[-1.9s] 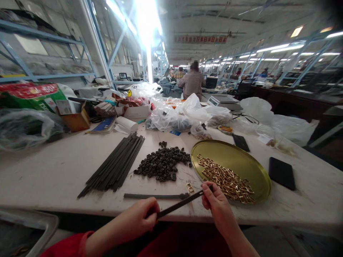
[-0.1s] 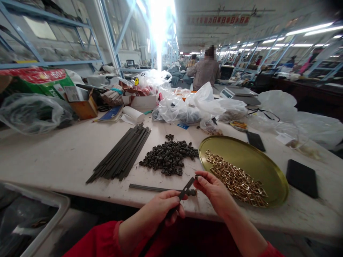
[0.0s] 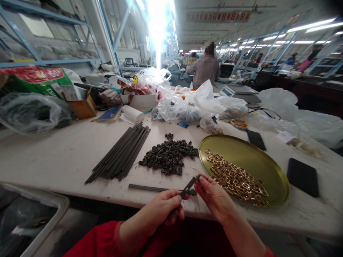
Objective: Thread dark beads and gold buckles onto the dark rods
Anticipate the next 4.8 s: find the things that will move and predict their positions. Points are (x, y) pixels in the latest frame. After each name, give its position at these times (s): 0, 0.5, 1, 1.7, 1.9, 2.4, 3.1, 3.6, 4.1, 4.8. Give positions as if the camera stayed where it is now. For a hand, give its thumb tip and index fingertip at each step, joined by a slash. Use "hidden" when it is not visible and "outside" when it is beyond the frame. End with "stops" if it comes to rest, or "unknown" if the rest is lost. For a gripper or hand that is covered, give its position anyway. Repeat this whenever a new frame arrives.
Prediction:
dark flat rod: (176, 202) (183, 189) (192, 195) (182, 192) (182, 188) (184, 174) (181, 191) (178, 194) (178, 195) (178, 198)
dark loop bead: (197, 178) (191, 184) (188, 198) hidden hidden hidden hidden hidden hidden hidden
gold buckle: hidden hidden hidden hidden hidden (190, 174) (188, 195) (186, 200) (185, 199) (183, 204)
left hand: (184, 197)/(188, 199) (186, 189)/(188, 199) (188, 201)/(190, 189) (180, 195)/(179, 205) (181, 191)/(181, 200) (187, 175)/(186, 183) (186, 198)/(183, 201) (185, 201)/(183, 204) (182, 201)/(179, 205) (182, 204)/(177, 208)
right hand: (200, 179)/(200, 176) (194, 184)/(191, 178) (192, 197)/(187, 193) (212, 167)/(214, 169) (212, 164)/(212, 165) (193, 173)/(192, 173) (187, 194)/(183, 194) (183, 208)/(182, 194) (183, 202)/(181, 196) (184, 203)/(182, 197)

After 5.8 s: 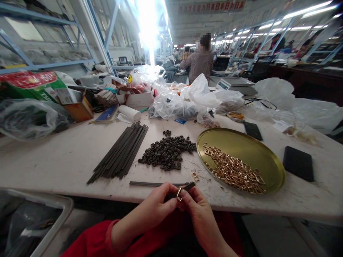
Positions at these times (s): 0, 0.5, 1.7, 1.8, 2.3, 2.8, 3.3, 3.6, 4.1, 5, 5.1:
dark flat rod: (176, 193) (176, 201) (174, 199) (174, 201) (176, 199) (175, 197) (176, 198) (176, 201) (171, 182) (177, 176) (179, 177)
gold buckle: (180, 193) (179, 203) (179, 199) (179, 200) (180, 195) (179, 197) (180, 198) (181, 200) hidden hidden hidden
left hand: (178, 201)/(182, 201) (184, 204)/(180, 205) (178, 200)/(176, 204) (178, 200)/(178, 205) (182, 199)/(183, 199) (176, 194)/(176, 190) (180, 201)/(183, 186) (181, 203)/(188, 194) (171, 181)/(174, 183) (179, 174)/(179, 178) (179, 176)/(180, 179)
right hand: (180, 191)/(179, 192) (181, 200)/(180, 198) (182, 202)/(182, 205) (182, 202)/(180, 203) (186, 205)/(180, 199) (184, 204)/(176, 192) (185, 194)/(182, 186) (182, 194)/(180, 185) (178, 170)/(176, 170) (184, 175)/(186, 175) (186, 176)/(186, 172)

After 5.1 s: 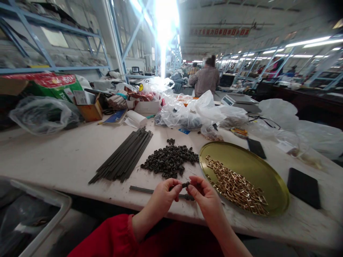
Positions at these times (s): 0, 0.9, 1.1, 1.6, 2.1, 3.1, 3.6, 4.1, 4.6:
dark flat rod: (181, 186) (181, 194) (182, 196) (179, 198) (182, 209) (185, 212) (183, 224) (180, 225) (179, 231)
gold buckle: hidden hidden hidden (182, 199) (185, 208) (188, 211) (189, 221) (188, 223) (183, 230)
dark loop bead: (187, 184) (185, 193) (185, 195) hidden hidden hidden hidden hidden hidden
left hand: (182, 185)/(182, 188) (182, 194)/(182, 202) (182, 195)/(184, 204) (180, 202)/(185, 190) (183, 205)/(181, 190) (185, 216)/(180, 216) (181, 226)/(178, 225) (175, 228)/(175, 227) (174, 236)/(175, 234)
right hand: (189, 186)/(189, 182) (186, 192)/(187, 196) (186, 193)/(187, 196) (187, 198)/(184, 198) (188, 205)/(179, 198) (192, 206)/(187, 203) (189, 226)/(186, 211) (188, 228)/(187, 217) (184, 236)/(183, 230)

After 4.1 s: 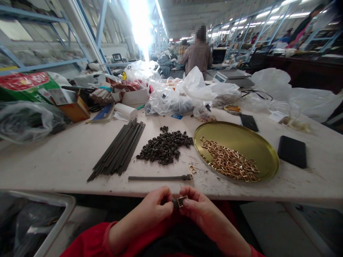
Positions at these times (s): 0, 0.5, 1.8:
left hand: (171, 207)/(171, 207) (170, 214)/(171, 212) (178, 212)/(177, 211)
right hand: (182, 206)/(181, 196) (181, 213)/(179, 208) (179, 204)/(179, 209)

